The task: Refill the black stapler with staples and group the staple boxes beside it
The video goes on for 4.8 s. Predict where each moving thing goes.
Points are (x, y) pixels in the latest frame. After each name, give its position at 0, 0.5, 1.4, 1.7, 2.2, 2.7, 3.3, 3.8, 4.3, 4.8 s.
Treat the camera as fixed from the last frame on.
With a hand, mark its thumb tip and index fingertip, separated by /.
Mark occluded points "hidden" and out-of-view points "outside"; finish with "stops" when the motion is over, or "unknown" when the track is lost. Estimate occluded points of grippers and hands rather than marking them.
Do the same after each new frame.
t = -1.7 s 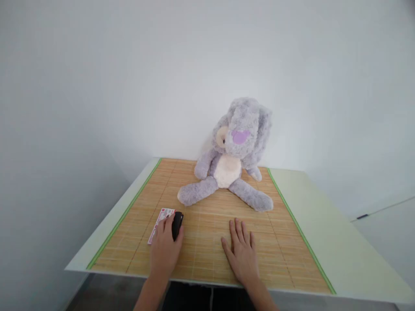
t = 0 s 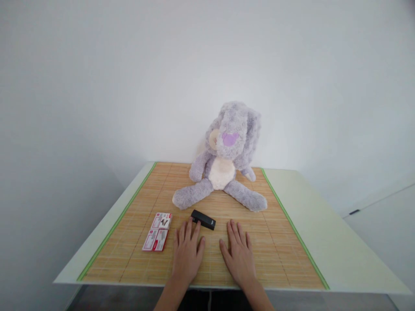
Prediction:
black stapler: (204, 219) (210, 219) (222, 218) stops
red and white staple box: (160, 240) (160, 240) (160, 240) (160, 240) (162, 237) (199, 244) (217, 242) (219, 240) (212, 241) (212, 241)
left hand: (201, 239)/(201, 222) (209, 239)/(210, 224) (210, 238)/(211, 221) (207, 238)/(210, 221) (174, 243)/(176, 231) (196, 253)/(203, 239) (213, 250)/(213, 230) (206, 249)/(206, 238) stops
right hand: (224, 242)/(229, 223) (213, 225)/(212, 211) (243, 218)/(242, 211) (244, 220)/(243, 213) (253, 240)/(250, 231) (233, 247)/(228, 244) (230, 245)/(230, 242) (228, 248)/(223, 236) (213, 241)/(210, 241) (216, 239)/(215, 242)

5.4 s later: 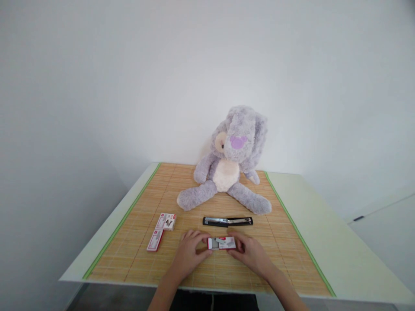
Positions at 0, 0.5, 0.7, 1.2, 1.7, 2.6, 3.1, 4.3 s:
black stapler: (228, 221) (228, 221) (228, 221) (228, 221) (232, 230) (232, 233) (231, 233) (218, 232)
silver strip of staples: (223, 240) (223, 240) (223, 240) (216, 244) (217, 231) (217, 234) (217, 233) hidden
left hand: (212, 252)/(212, 239) (217, 253)/(219, 239) (217, 253)/(218, 239) (207, 228)/(205, 215) (212, 240)/(212, 230) stops
right hand: (232, 251)/(229, 238) (228, 252)/(223, 241) (227, 253)/(223, 243) (219, 246)/(217, 245) (222, 234)/(221, 232) (226, 240)/(225, 236) (242, 232)/(242, 222) (221, 235)/(221, 232)

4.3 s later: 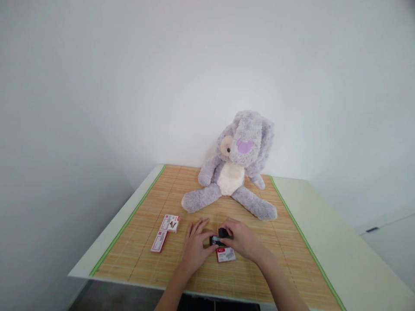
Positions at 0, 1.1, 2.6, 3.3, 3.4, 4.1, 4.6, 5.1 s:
black stapler: (222, 237) (247, 242) (232, 249) stops
staple box with pink-bordered label: (165, 223) (165, 223) (165, 223) (165, 223) (165, 223) (167, 222) (169, 219) (219, 250)
left hand: (218, 247)/(217, 235) (222, 255)/(223, 240) (222, 267)/(227, 246) (230, 277)/(228, 239) (226, 271)/(221, 231) (172, 221)/(165, 216) (175, 223)/(168, 213) (222, 257)/(217, 238)
right hand: (225, 239)/(226, 237) (251, 250)/(253, 253) (236, 273)/(234, 250) (236, 269)/(234, 247) stops

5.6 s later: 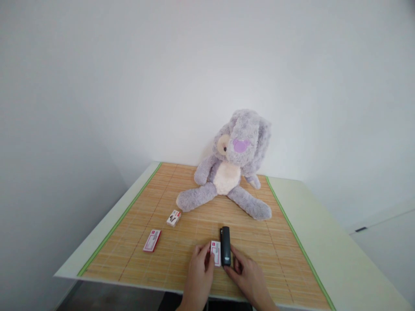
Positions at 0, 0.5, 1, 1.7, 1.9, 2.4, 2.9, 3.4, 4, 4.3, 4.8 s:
staple box with pink-bordered label: (152, 240) (152, 240) (155, 236) (196, 249) (211, 250) (218, 251) stops
small white staple box with stapler picture: (174, 218) (174, 218) (174, 218) (174, 218) (174, 218) (174, 218) (174, 218) (178, 218) (216, 230) stops
left hand: (213, 253)/(215, 243) (216, 251)/(218, 243) (172, 243)/(168, 226) (194, 261)/(198, 239) (210, 264)/(216, 238) (219, 266)/(224, 240) (205, 240)/(203, 222) (174, 216)/(173, 216) (215, 228)/(216, 226) (217, 230)/(217, 230) (208, 234)/(210, 230)

